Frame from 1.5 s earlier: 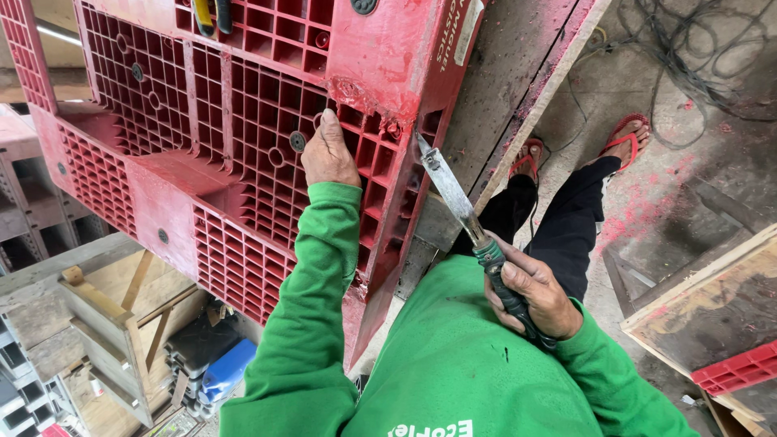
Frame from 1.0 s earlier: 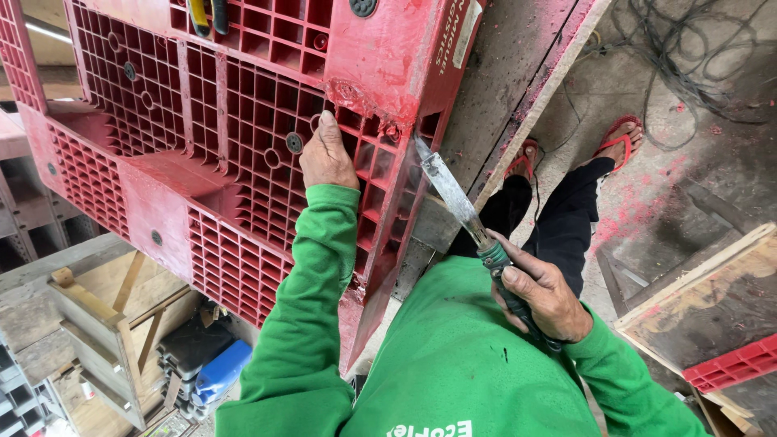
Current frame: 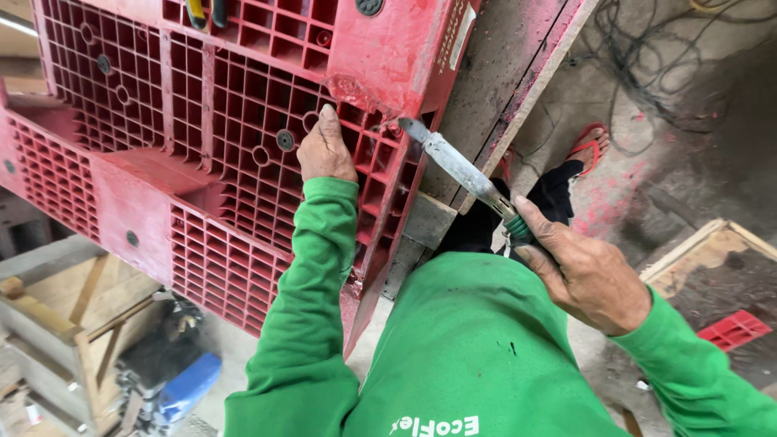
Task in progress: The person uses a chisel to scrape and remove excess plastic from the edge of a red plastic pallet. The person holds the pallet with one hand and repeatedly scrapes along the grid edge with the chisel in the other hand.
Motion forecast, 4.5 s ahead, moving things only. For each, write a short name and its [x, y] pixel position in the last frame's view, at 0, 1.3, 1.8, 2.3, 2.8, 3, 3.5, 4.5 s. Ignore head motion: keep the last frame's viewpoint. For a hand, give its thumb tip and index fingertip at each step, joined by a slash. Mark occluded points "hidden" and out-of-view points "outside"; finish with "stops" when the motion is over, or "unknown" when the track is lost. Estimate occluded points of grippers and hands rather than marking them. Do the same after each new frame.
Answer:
green-handled heated chisel tool: [503, 209] [477, 207] [465, 211] [461, 227] [471, 226] [467, 228] [470, 223] [489, 204]
right hand: [520, 260]/[520, 200] [488, 243]/[492, 201] [478, 250]/[479, 210] [496, 256]/[465, 233] [511, 254]/[472, 236] [499, 260]/[471, 232] [490, 261]/[480, 223] [508, 246]/[510, 203]

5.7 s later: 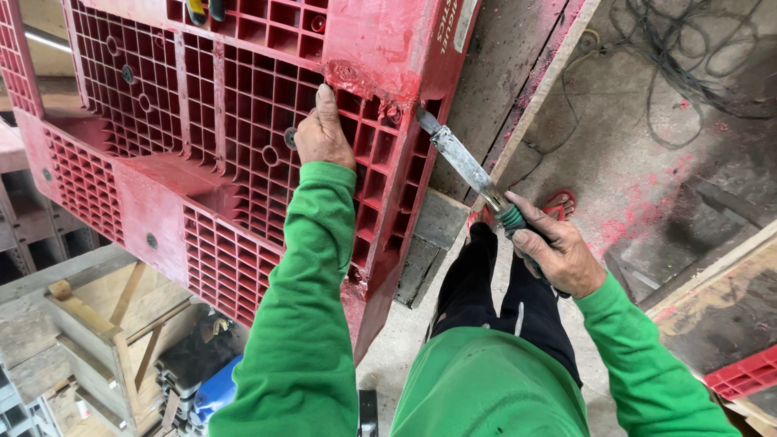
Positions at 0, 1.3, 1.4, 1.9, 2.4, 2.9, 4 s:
green-handled heated chisel tool: [495, 199] [510, 97] [508, 92] [593, 116] [535, 185] [538, 158] [473, 151]
left hand: [323, 90]/[341, 125] [327, 84]/[353, 117] [328, 84]/[354, 118] [325, 83]/[354, 114] [324, 87]/[355, 122] [322, 90]/[350, 109] [321, 103]/[335, 125]
right hand: [514, 237]/[505, 195] [584, 118]/[545, 91] [564, 113]/[558, 86] [650, 192]/[636, 114] [572, 234]/[568, 182] [587, 222]/[570, 149] [511, 230]/[495, 135]

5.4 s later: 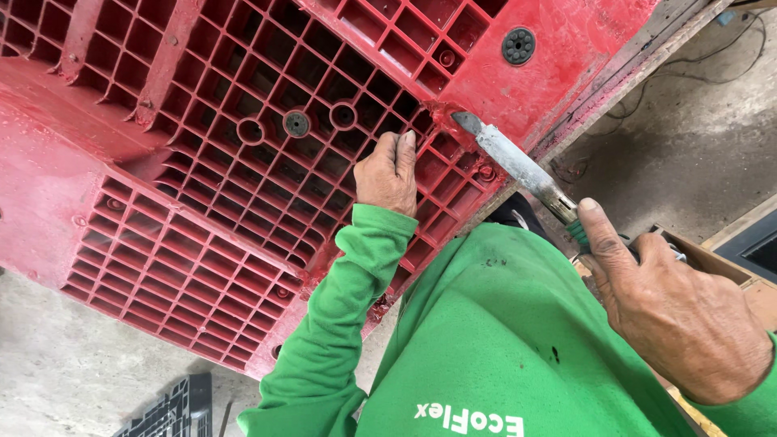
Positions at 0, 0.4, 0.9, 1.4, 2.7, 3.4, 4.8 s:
green-handled heated chisel tool: [560, 204] [557, 203] [554, 199] [551, 205] [549, 173] [541, 206] [419, 216]
left hand: [411, 134]/[403, 154] [411, 135]/[406, 152] [412, 134]/[405, 152] [411, 136]/[405, 150] [371, 137]/[375, 137] [375, 167]/[369, 188] [470, 232]/[472, 225]
right hand: [586, 277]/[595, 203] [588, 280]/[596, 202] [585, 277]/[589, 203] [579, 280]/[585, 197] [608, 220]/[592, 172] [610, 239]/[586, 281] [566, 287]/[516, 258]

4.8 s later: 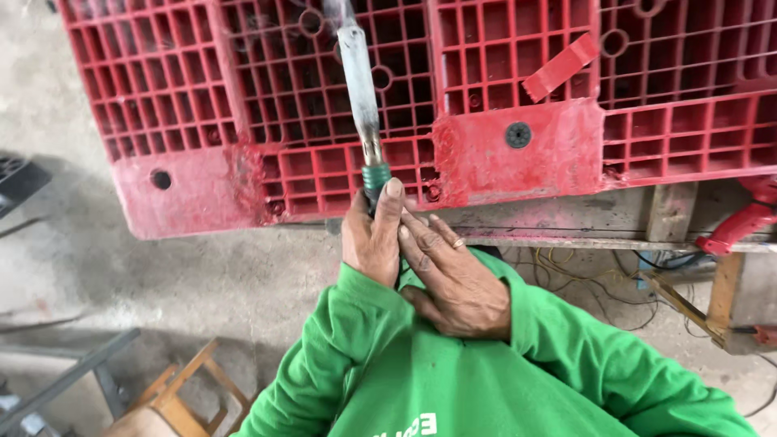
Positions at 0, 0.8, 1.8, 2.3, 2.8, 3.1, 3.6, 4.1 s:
green-handled heated chisel tool: [371, 151] [331, 135] [355, 164] [366, 165] [371, 162] [369, 162] stops
left hand: [392, 188]/[396, 195] [297, 156]/[282, 170] [329, 194]/[318, 202] [346, 199]/[328, 218] [355, 205]/[326, 220] [352, 206]/[327, 226] [350, 204]/[323, 222] [350, 203]/[322, 214]
right hand: [411, 288]/[402, 230] [532, 129]/[560, 102] [532, 131]/[555, 103] [517, 133]/[536, 102] [516, 130]/[534, 100] [515, 123]/[531, 95] [516, 132]/[531, 106] [517, 132]/[533, 104]

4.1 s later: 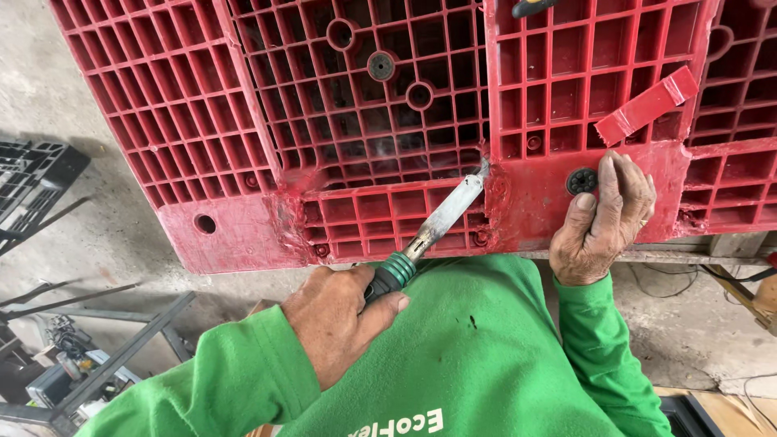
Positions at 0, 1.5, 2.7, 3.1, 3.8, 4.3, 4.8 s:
green-handled heated chisel tool: [416, 248] [420, 245] [398, 224] [404, 229] [402, 219] [415, 204] [409, 221]
left hand: [404, 301]/[371, 296] [408, 303]/[366, 306] [364, 249]/[359, 293] [371, 256]/[369, 296] [376, 252]/[354, 292] [398, 246]/[345, 285] [385, 267]/[344, 301]

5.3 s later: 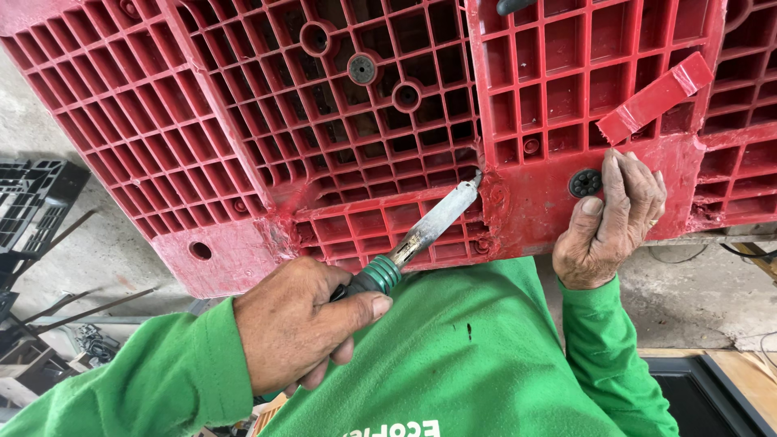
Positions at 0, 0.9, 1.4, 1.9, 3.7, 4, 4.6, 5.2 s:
green-handled heated chisel tool: [403, 251] [438, 285] [485, 302] [594, 253] [615, 277] [610, 281] [586, 292] [590, 298]
left hand: [385, 301]/[345, 345] [435, 351]/[394, 343] [490, 363]/[438, 328] [578, 347]/[531, 295] unknown
right hand: [593, 198]/[611, 158] [586, 214]/[600, 173] [611, 231]/[623, 198] [618, 313]/[581, 282] [646, 350]/[655, 278] [644, 358]/[657, 284] [603, 358]/[625, 293] [614, 364]/[632, 299]

